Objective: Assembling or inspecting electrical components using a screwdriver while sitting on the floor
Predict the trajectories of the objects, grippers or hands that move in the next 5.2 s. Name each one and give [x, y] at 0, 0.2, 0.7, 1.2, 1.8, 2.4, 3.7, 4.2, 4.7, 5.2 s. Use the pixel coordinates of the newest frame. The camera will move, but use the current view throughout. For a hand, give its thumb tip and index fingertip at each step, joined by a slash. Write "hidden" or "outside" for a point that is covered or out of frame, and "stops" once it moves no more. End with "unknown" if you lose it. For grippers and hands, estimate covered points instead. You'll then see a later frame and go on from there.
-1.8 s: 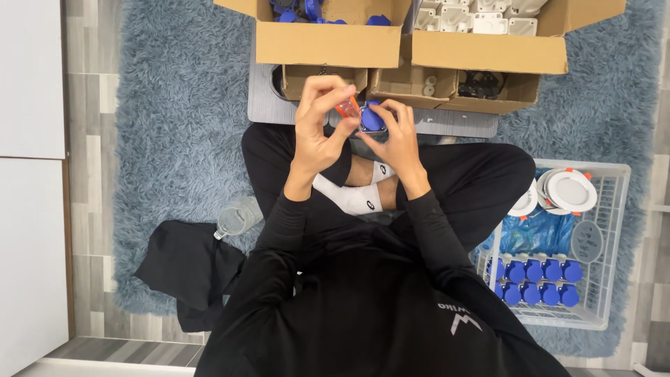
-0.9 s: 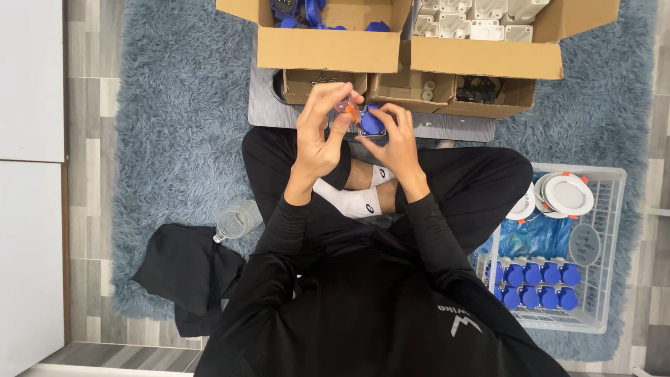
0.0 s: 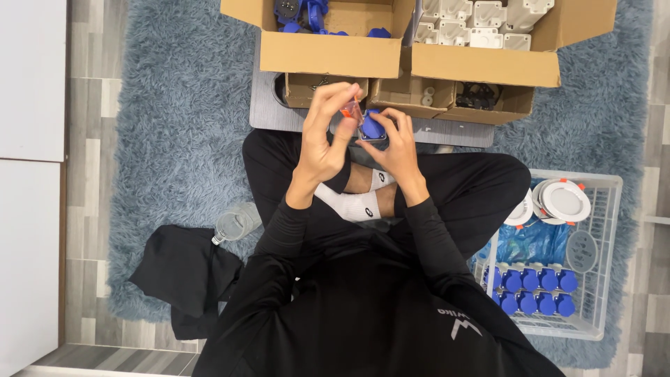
left hand: [356, 120]/[359, 87] [365, 123]/[359, 89] [371, 122]/[363, 90] [371, 121]/[366, 89] [372, 123]/[366, 92] [370, 122]/[365, 88] [356, 120]/[364, 90] [367, 123]/[364, 93] stops

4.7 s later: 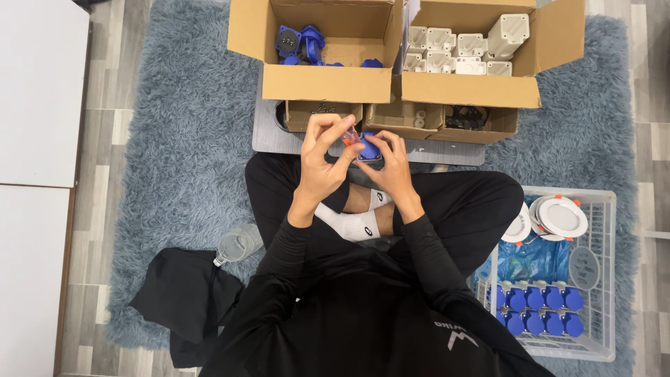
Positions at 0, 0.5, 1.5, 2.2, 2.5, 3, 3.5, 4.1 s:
left hand: [363, 144]/[354, 114] [362, 146]/[354, 112] [349, 142]/[357, 115] [348, 140]/[349, 110] [363, 143]/[349, 114] [346, 139]/[348, 110] [361, 139]/[347, 109] [363, 143]/[351, 112]

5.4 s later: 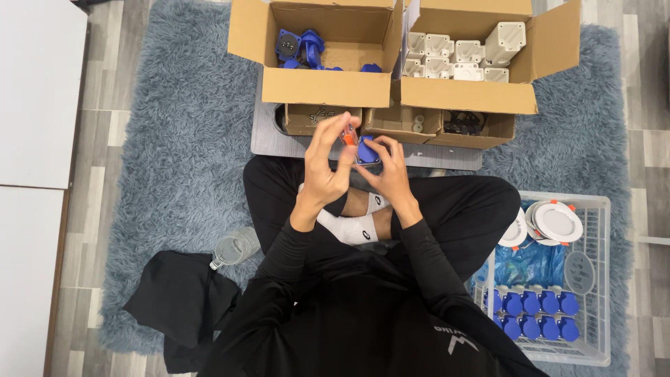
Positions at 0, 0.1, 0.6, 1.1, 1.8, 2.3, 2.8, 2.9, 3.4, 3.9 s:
orange-handled screwdriver: [350, 138] [351, 141] [350, 141] [353, 140] [352, 141] [352, 143] [353, 143] [355, 142] [362, 191] [380, 251]
white socket with blue cap: [367, 151] [368, 151] [368, 151] [368, 151] [368, 151] [369, 151] [369, 152] [370, 152] [367, 150] [378, 159]
left hand: [357, 145]/[352, 113] [365, 148]/[351, 114] [351, 144]/[352, 116] [357, 144]/[354, 116] [358, 148]/[354, 118] [365, 151]/[351, 120] [367, 151]/[352, 116] [367, 149]/[354, 116] [375, 204]/[373, 172] [378, 257]/[390, 254]
right hand: [354, 164]/[364, 140] [354, 164]/[365, 140] [354, 164]/[365, 140] [354, 164]/[365, 139] [354, 165]/[365, 140] [354, 164]/[364, 141] [355, 165]/[364, 141] [355, 165]/[364, 141] [358, 163]/[366, 139] [365, 171]/[388, 146]

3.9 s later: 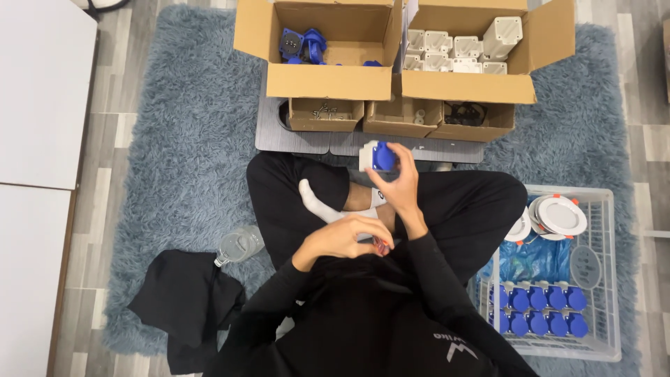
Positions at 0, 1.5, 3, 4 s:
orange-handled screwdriver: [381, 247] [347, 239] stops
white socket with blue cap: [378, 157] [365, 220] [382, 204] [377, 202]
left hand: [378, 251]/[390, 248] [357, 208]/[368, 202] [382, 219]/[382, 184] [377, 217]/[376, 188]
right hand: [365, 169]/[387, 144] [364, 235]/[366, 207] [384, 210]/[388, 190] [380, 202]/[380, 187]

